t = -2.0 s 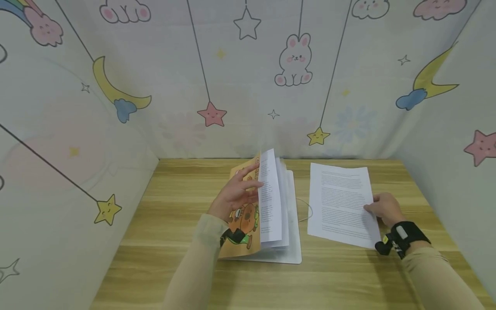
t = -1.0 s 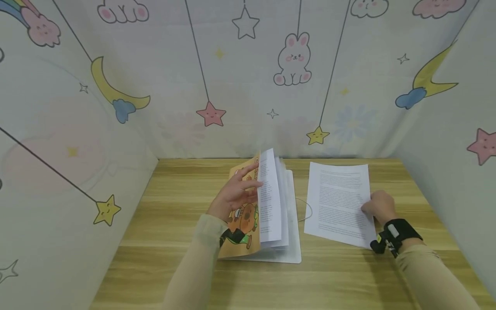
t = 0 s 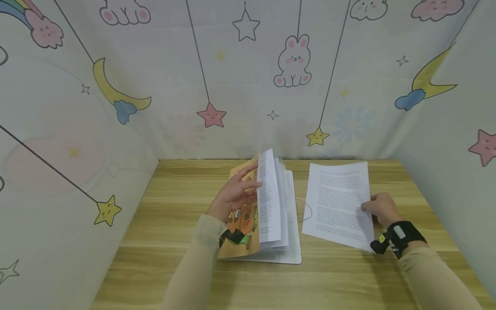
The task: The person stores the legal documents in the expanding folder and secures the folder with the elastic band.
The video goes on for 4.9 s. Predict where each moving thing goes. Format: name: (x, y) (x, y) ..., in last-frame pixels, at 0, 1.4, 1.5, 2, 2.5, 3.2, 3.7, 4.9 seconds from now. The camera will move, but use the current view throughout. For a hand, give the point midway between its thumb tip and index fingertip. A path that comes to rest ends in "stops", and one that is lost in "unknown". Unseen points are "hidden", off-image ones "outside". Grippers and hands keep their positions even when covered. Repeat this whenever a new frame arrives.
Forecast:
stack of printed white documents: (339, 203) (352, 194) (354, 194) (341, 190) (334, 191) (334, 196) (334, 197) (325, 205)
right hand: (360, 205) (375, 198) (377, 197) (361, 191) (354, 192) (353, 195) (353, 198) (343, 201)

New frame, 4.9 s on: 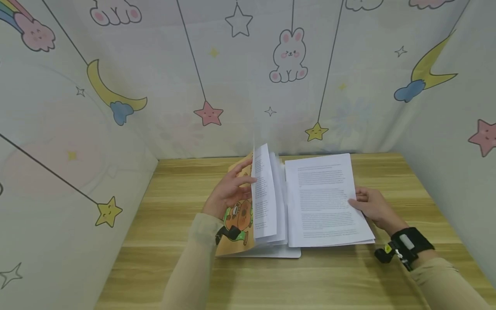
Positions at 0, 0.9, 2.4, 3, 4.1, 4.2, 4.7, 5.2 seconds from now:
stack of printed white documents: (324, 201) (313, 203) (297, 202) (293, 203) (291, 202) (291, 202) (290, 204) (288, 206)
right hand: (343, 196) (332, 198) (314, 194) (308, 195) (296, 194) (295, 194) (289, 195) (286, 197)

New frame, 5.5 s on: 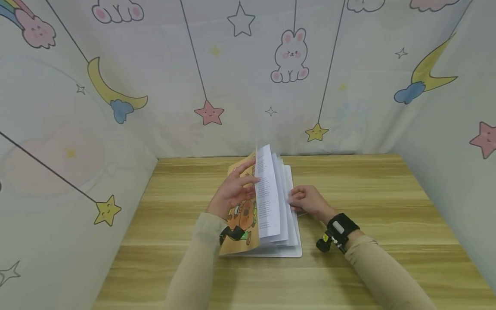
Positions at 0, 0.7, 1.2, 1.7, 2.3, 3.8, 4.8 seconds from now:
left hand: (254, 169) (255, 169) (258, 171) (267, 177) (276, 184) (258, 197) (254, 204)
right hand: (285, 198) (283, 196) (290, 194) (302, 193) (304, 199) (301, 197) (281, 198)

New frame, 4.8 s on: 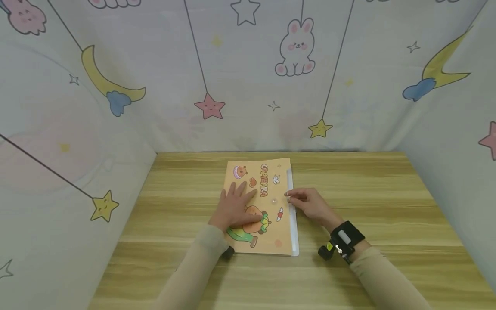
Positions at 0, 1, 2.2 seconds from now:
right hand: (283, 196) (270, 198) (272, 200)

